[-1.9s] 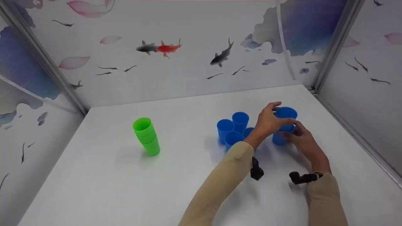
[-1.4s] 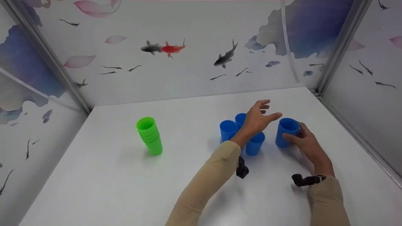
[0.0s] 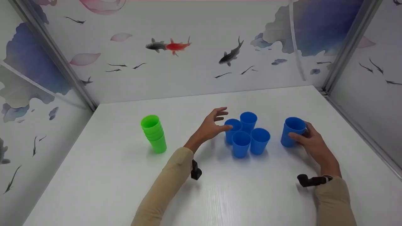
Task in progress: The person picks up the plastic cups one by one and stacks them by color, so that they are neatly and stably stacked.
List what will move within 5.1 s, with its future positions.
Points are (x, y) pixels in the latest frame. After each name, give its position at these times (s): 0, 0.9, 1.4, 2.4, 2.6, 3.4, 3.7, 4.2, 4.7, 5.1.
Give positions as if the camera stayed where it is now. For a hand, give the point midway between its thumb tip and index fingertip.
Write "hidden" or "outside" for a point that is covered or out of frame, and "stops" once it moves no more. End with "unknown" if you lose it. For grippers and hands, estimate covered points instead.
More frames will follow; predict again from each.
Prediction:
blue plastic cup: (232, 129) (232, 129) (230, 125) (247, 100) (255, 99) (290, 106) (295, 109) (297, 113) (295, 125) (295, 125)
left hand: (233, 117) (235, 126) (232, 123) (247, 97) (255, 95) (292, 102) (297, 105) (298, 108) (286, 108) (264, 105)

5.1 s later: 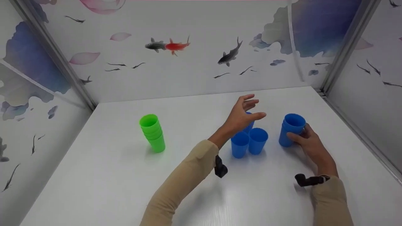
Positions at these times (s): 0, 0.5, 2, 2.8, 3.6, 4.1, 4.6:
blue plastic cup: (240, 145) (240, 145) (240, 144) (234, 133) (246, 122) (267, 114) (287, 105)
left hand: (262, 105) (247, 114) (243, 140) (238, 129) (249, 116) (270, 107) (289, 98)

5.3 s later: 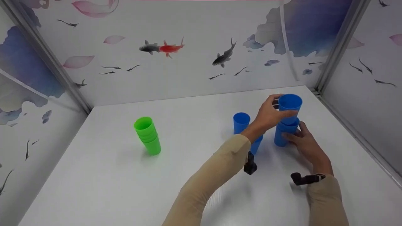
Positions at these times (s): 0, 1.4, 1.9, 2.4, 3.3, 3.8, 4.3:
blue plastic cup: (289, 109) (289, 121) stops
blue plastic cup: (241, 123) (241, 123) (241, 123) (241, 123) (237, 121) (242, 113) (258, 104)
left hand: (291, 103) (243, 106) (240, 112) (242, 117) (240, 116) (245, 107) (260, 99)

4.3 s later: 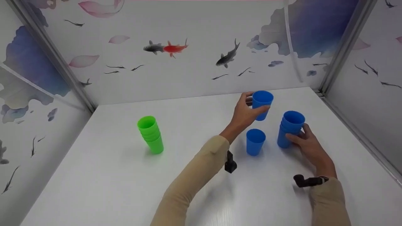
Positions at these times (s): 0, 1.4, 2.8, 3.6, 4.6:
blue plastic cup: (261, 105) (296, 106) (294, 120) stops
blue plastic cup: (255, 142) (255, 142) (255, 142) (254, 142) (269, 122)
left hand: (264, 100) (297, 101) (267, 123) (258, 137) (272, 118)

